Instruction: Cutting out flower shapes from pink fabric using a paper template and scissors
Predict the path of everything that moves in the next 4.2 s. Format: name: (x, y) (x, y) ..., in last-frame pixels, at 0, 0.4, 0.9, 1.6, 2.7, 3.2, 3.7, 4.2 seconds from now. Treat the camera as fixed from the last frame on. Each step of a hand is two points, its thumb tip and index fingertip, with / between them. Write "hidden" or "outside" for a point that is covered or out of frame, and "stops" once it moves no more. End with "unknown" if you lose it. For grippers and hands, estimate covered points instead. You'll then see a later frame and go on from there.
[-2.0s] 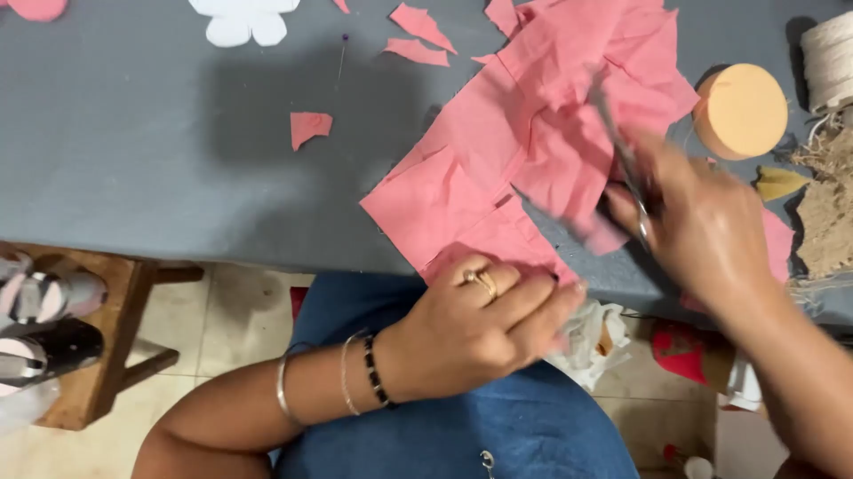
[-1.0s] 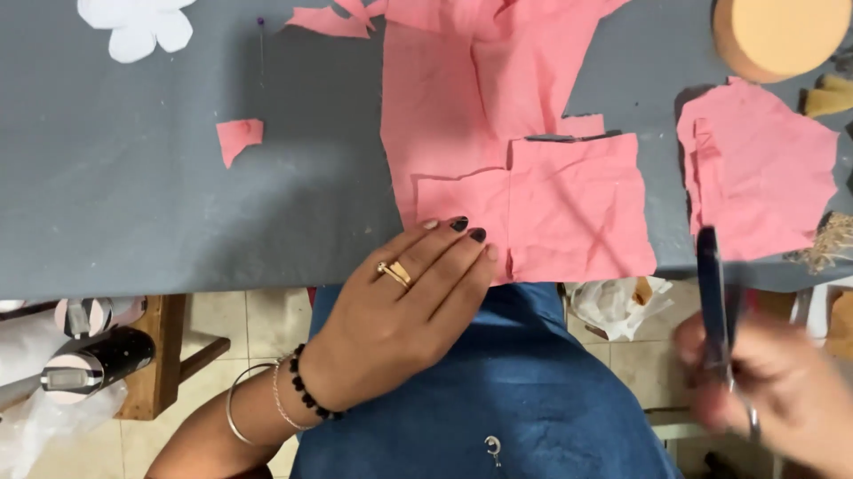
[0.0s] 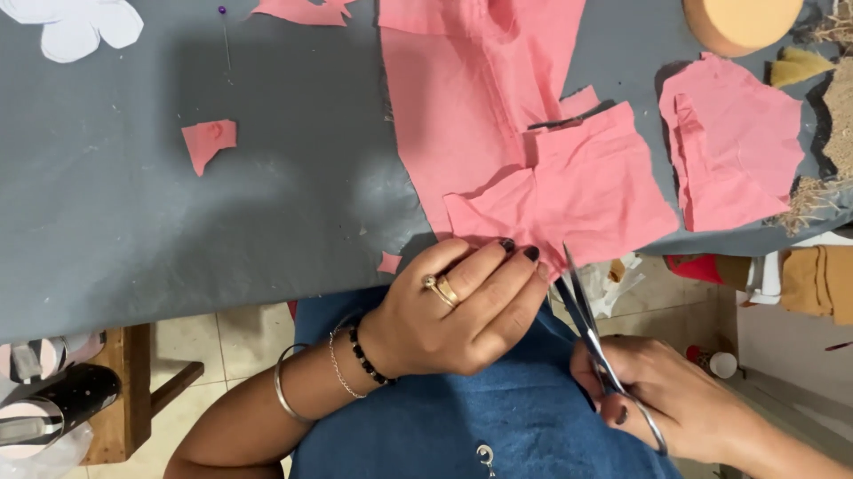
metal scissors: (596, 343) (593, 339) (579, 322) (592, 341) (583, 324) (587, 318) (585, 319) (581, 313)
small pink fabric square: (602, 186) (598, 182) (597, 185) (613, 192) (613, 200) (609, 201) (602, 202) (599, 206)
left hand: (536, 278)/(546, 270) (537, 268)/(536, 253) (538, 270)/(538, 256) (549, 278)/(546, 272) (556, 283)/(558, 263) (539, 266)/(551, 249) (540, 274)/(545, 252) (544, 279)/(546, 257)
right hand: (603, 397)/(600, 402) (600, 400)/(600, 396) (584, 374)/(574, 388) (600, 396)/(574, 392) (590, 378)/(585, 390) (581, 368)/(590, 394) (580, 363)/(589, 381) (574, 363)/(590, 380)

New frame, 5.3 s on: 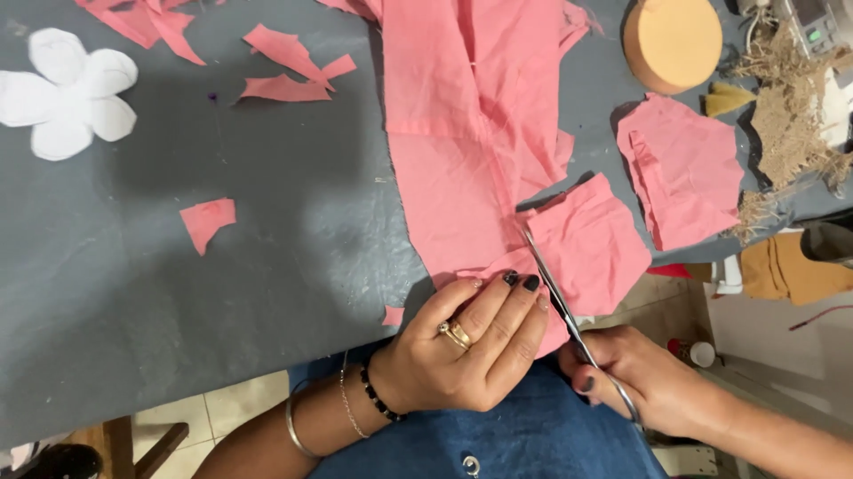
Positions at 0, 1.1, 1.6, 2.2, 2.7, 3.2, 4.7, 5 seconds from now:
metal scissors: (569, 322) (571, 313) (711, 248) (673, 140) stops
large pink fabric: (469, 113) (489, 98) (449, 85) stops
small pink fabric square: (590, 246) (631, 263) (673, 263) (668, 282) (499, 253) (498, 257) (480, 264) (473, 258)
left hand: (543, 320)/(541, 300) (516, 327)/(489, 301) (607, 309)/(636, 284) (643, 227)/(591, 270) (487, 337)/(465, 307) (435, 309)/(451, 310) (439, 225)/(430, 205) (426, 221)/(421, 181)
right hand: (584, 373)/(592, 389) (624, 362)/(584, 377) (687, 302)/(703, 275) (597, 341)/(645, 298) (501, 318)/(497, 259) unknown

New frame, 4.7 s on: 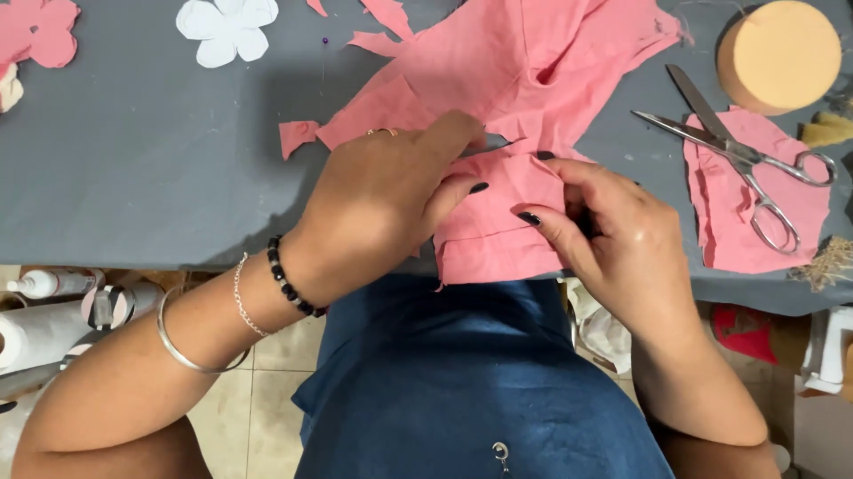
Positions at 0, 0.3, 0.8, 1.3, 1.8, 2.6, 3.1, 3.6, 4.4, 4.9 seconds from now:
metal scissors: (740, 154) (740, 154) (740, 154) (740, 154) (740, 154) (740, 154) (740, 154) (740, 154) (746, 161) (709, 277)
small pink fabric square: (500, 220) (495, 214) (488, 208) (557, 253) (576, 230) (542, 274) (519, 222) (523, 222) (527, 227) (531, 227)
left hand: (470, 175)/(466, 155) (463, 176)/(463, 133) (468, 277)/(485, 249) (512, 253)/(536, 198) (509, 219)/(558, 152) (613, 266)/(620, 231) (544, 156)/(588, 140) (534, 174)/(579, 151) (541, 182)/(545, 187) (542, 175)/(523, 176)
right hand: (525, 218)/(545, 170) (520, 210)/(542, 149) (500, 335)/(508, 229) (611, 220)/(608, 214) (617, 209)/(606, 213) (584, 278)/(633, 250) (559, 216)/(574, 205) (614, 228)/(621, 223) (776, 220)/(786, 172) (845, 226)/outside

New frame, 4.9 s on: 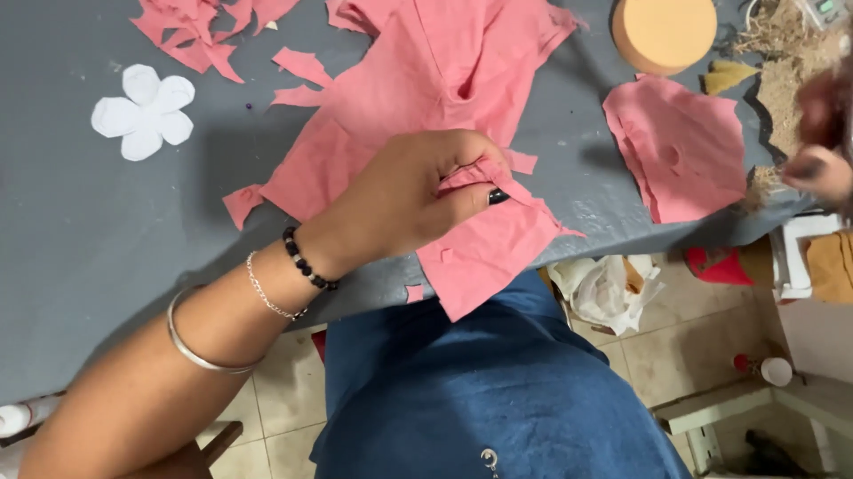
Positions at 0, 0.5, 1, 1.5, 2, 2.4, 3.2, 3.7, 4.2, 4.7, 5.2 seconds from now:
metal scissors: (663, 235) (661, 373) (611, 316) (599, 295) (594, 298) (597, 294) (585, 285) (584, 290) (585, 276) (582, 246) (577, 232)
small pink fabric square: (486, 239) (533, 256) (542, 238) (539, 227) (540, 230) (550, 233) (545, 227) (531, 250) (531, 245) (531, 240) (538, 238)
left hand: (484, 188)/(467, 194) (523, 206)/(513, 226) (565, 192)/(516, 189) (578, 173)/(539, 182) (575, 181)/(533, 189) (586, 196)/(569, 192) (563, 220)/(498, 190) (552, 225)/(486, 218) (559, 206)/(487, 213) (554, 199)/(498, 216) (552, 193)/(553, 212)
right hand: (764, 157)/(801, 130) (647, 407)/(630, 365) (612, 364)/(607, 330) (596, 343)/(603, 326) (590, 348)/(597, 331) (598, 349)/(598, 319) (579, 337)/(588, 326) (578, 341)/(591, 313) (578, 333)/(595, 317) (576, 310)/(597, 295) (570, 299)/(596, 275)

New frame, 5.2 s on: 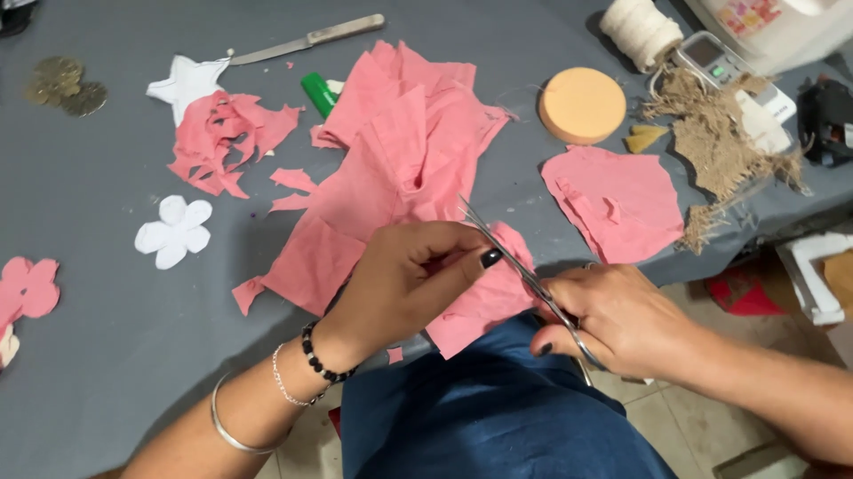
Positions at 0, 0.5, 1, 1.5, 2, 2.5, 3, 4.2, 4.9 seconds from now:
metal scissors: (536, 283) (601, 164) (491, 168) (598, 186) (621, 194) (617, 193) (620, 204) (615, 188) (614, 186)
small pink fabric square: (480, 295) (477, 287) (351, 428) (465, 307) (455, 294) (462, 291) (443, 300) (429, 305) (429, 305)
white paper flower template: (173, 232) (173, 232) (173, 232) (173, 232) (173, 232) (173, 232) (173, 232) (171, 224) (425, 300)
thin pink fabric strip: (517, 250) (504, 219) (494, 195) (505, 191) stops
left hand: (482, 257)/(490, 272) (477, 247)/(486, 248) (309, 439)/(321, 429) (444, 245)/(434, 254) (393, 299)/(379, 289) (523, 355)/(501, 257) (475, 335)/(490, 285) (169, 229)/(140, 218) (405, 281)/(402, 274)
right hand: (536, 346)/(564, 321) (594, 234)/(580, 260) (512, 186)/(509, 163) (569, 218)/(572, 218) (585, 203)/(588, 224) (580, 214)/(586, 243) (585, 211)/(586, 229) (568, 222)/(579, 251) (562, 225)/(575, 252)

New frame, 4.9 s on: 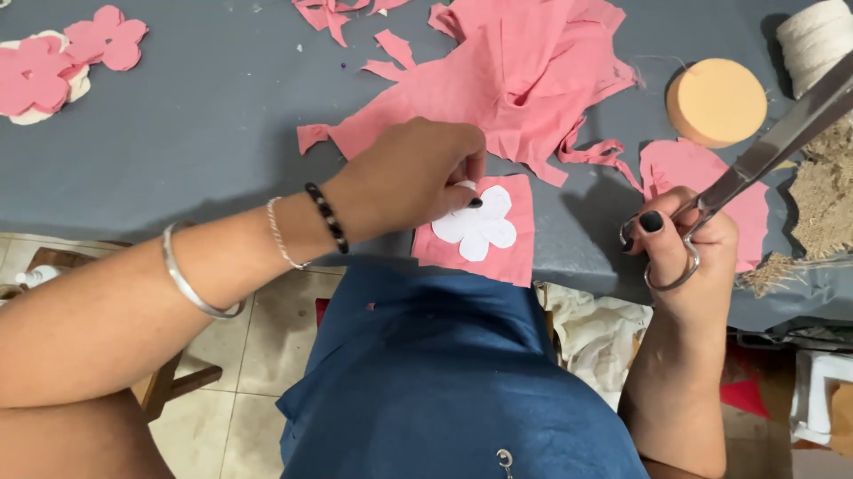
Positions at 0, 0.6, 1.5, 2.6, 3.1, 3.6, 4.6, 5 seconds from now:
metal scissors: (726, 186) (671, 102) (678, 111) stops
small pink fabric square: (476, 229) (476, 229) (476, 229) (476, 229) (481, 226) (485, 221) (488, 224) (494, 226)
white paper flower template: (475, 221) (474, 223) (474, 223) (474, 223) (477, 224) (484, 225) (485, 223) (488, 232)
purple-headed pin: (341, 79) (341, 79) (328, 79) (508, 305) hidden hidden (504, 246) hidden
left hand: (464, 196)/(464, 187) (332, 54)/(330, 54) (340, 81)/(313, 67) (483, 287)/(478, 302) (461, 233)/(459, 172) (466, 222)/(472, 202) (463, 217)/(433, 210) (475, 220)/(469, 228)
right hand: (645, 208)/(641, 242) (709, 134)/(737, 91) (552, 273)/(559, 266) (535, 313)/(532, 304) (494, 279)/(501, 273) (504, 271)/(505, 266) (507, 246)/(527, 251) (508, 233)/(516, 248)

